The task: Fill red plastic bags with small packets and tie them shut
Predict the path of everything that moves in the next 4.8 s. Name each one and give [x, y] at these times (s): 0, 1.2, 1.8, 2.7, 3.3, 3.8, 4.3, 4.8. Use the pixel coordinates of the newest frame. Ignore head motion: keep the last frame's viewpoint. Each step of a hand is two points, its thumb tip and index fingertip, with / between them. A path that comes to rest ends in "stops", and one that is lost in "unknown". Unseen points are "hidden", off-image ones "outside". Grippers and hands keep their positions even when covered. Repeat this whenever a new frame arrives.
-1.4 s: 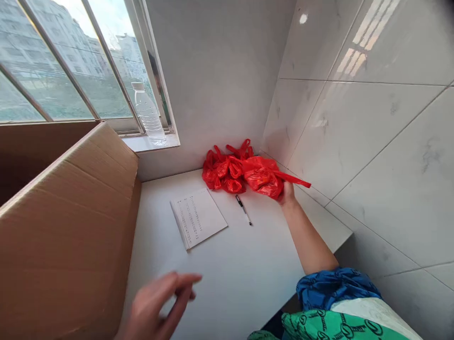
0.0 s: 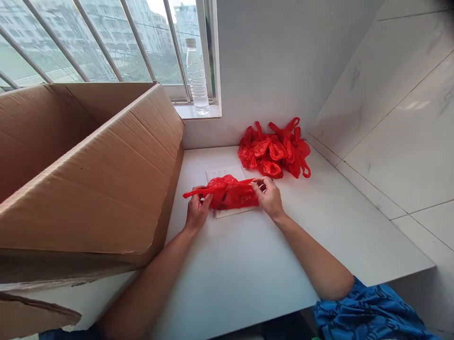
red plastic bag of packets: [228, 193] [228, 207] [232, 200] [230, 202] [231, 203] [229, 204] [232, 206] [244, 202]
left hand: [212, 193]/[209, 189] [222, 198]/[222, 193] [231, 196]/[232, 182] [229, 198]/[230, 186] [229, 198]/[230, 186] [224, 194]/[226, 183] [226, 196]/[228, 193] [225, 189]/[219, 181]
right hand: [252, 184]/[253, 185] [243, 196]/[240, 196] [236, 195]/[236, 180] [233, 199]/[234, 183] [233, 199]/[234, 183] [235, 197]/[235, 182] [237, 199]/[244, 204] [254, 188]/[248, 187]

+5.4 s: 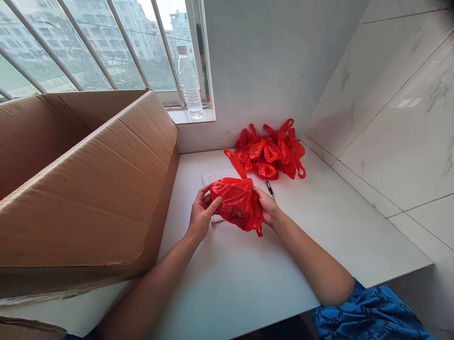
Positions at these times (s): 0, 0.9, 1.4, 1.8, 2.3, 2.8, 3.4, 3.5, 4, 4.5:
red plastic bag of packets: [237, 203] [237, 204] [238, 202] [239, 204] [239, 206] [235, 200] [230, 196] [230, 196] [234, 200] [237, 203]
left hand: [221, 197]/[216, 185] [215, 196]/[214, 188] [217, 195]/[213, 185] [204, 193]/[203, 184] [230, 210]/[229, 196] [206, 194]/[206, 181] [232, 206]/[231, 189] [234, 208]/[231, 189] [202, 191]/[199, 186] [241, 208]/[238, 192]
right hand: [248, 188]/[240, 190] [247, 188]/[240, 190] [250, 185]/[245, 186] [246, 192]/[240, 193] [245, 198]/[244, 201] [250, 190]/[246, 183] [234, 206]/[233, 196] [233, 206]/[232, 193] [245, 197]/[243, 184] [247, 207]/[251, 201]

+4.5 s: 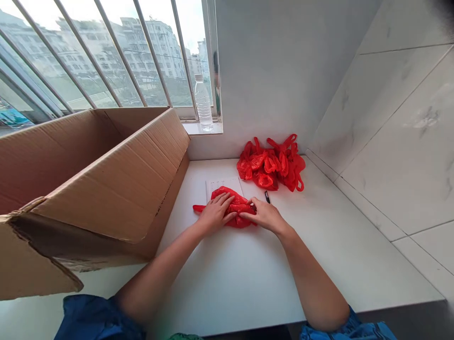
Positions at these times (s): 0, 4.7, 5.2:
right hand: [243, 212]/[248, 207] [270, 181]/[266, 184] [299, 158]/[297, 163]

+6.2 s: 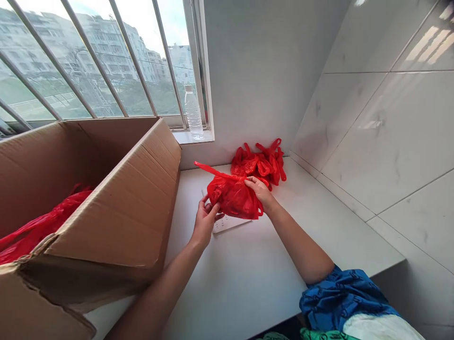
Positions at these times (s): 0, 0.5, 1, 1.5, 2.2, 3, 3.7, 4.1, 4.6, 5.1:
red plastic bag of packets: [234, 196] [225, 204] [227, 206] [235, 207] [238, 209] [235, 214] [235, 216] [234, 221] [240, 210] [234, 203]
left hand: [220, 202]/[212, 194] [211, 213]/[210, 208] [225, 202]/[220, 206] [229, 201]/[226, 202] [226, 203]/[227, 199] unknown
right hand: [245, 181]/[245, 182] [242, 203]/[240, 198] [235, 214]/[233, 216] [238, 202]/[237, 203] [244, 199]/[241, 188] [235, 209]/[233, 197] [241, 203]/[237, 196] [237, 208]/[234, 206] [247, 198]/[243, 198] [257, 191]/[255, 193]

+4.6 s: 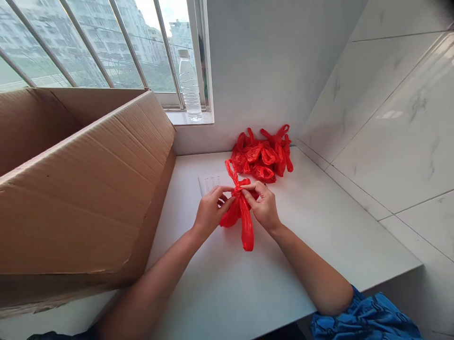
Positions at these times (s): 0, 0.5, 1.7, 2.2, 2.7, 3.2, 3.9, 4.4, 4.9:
red plastic bag of packets: [236, 205] [228, 196] [233, 201] [226, 208] [237, 203] [232, 206] [226, 213] [230, 205] [231, 211]
left hand: [234, 198]/[236, 194] [207, 186]/[211, 183] [212, 185]/[216, 186] [205, 195]/[201, 210] [223, 223]/[233, 224] [222, 217]/[218, 228] [220, 209]/[218, 215] [217, 208]/[219, 199] [228, 195]/[230, 187]
right hand: [244, 191]/[240, 191] [257, 183]/[255, 185] [257, 181]/[255, 181] [238, 214]/[235, 217] [260, 191]/[249, 195] [243, 210]/[248, 200] [239, 209]/[234, 207] [248, 202]/[246, 190] [244, 197]/[235, 189]

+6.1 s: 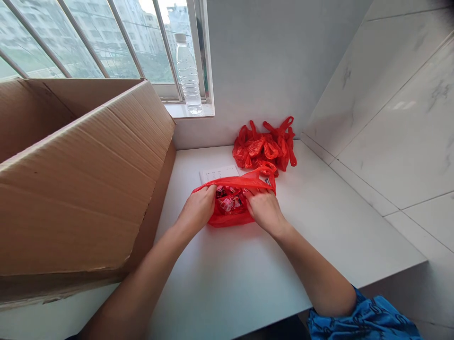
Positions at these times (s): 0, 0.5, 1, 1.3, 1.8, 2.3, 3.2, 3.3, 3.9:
left hand: [212, 195]/[216, 198] [213, 195]/[218, 198] [226, 197]/[230, 197] [229, 196]/[232, 187] [227, 197]/[234, 189] [216, 202]/[222, 199] [216, 231]/[215, 228] [208, 225]/[219, 216] [215, 219]/[213, 232]
right hand: [249, 197]/[244, 192] [251, 203]/[248, 203] [247, 191]/[240, 190] [247, 191]/[244, 190] [242, 195]/[243, 188] [233, 203]/[236, 202] [260, 181]/[262, 172] [256, 183]/[253, 178] [234, 218]/[227, 200]

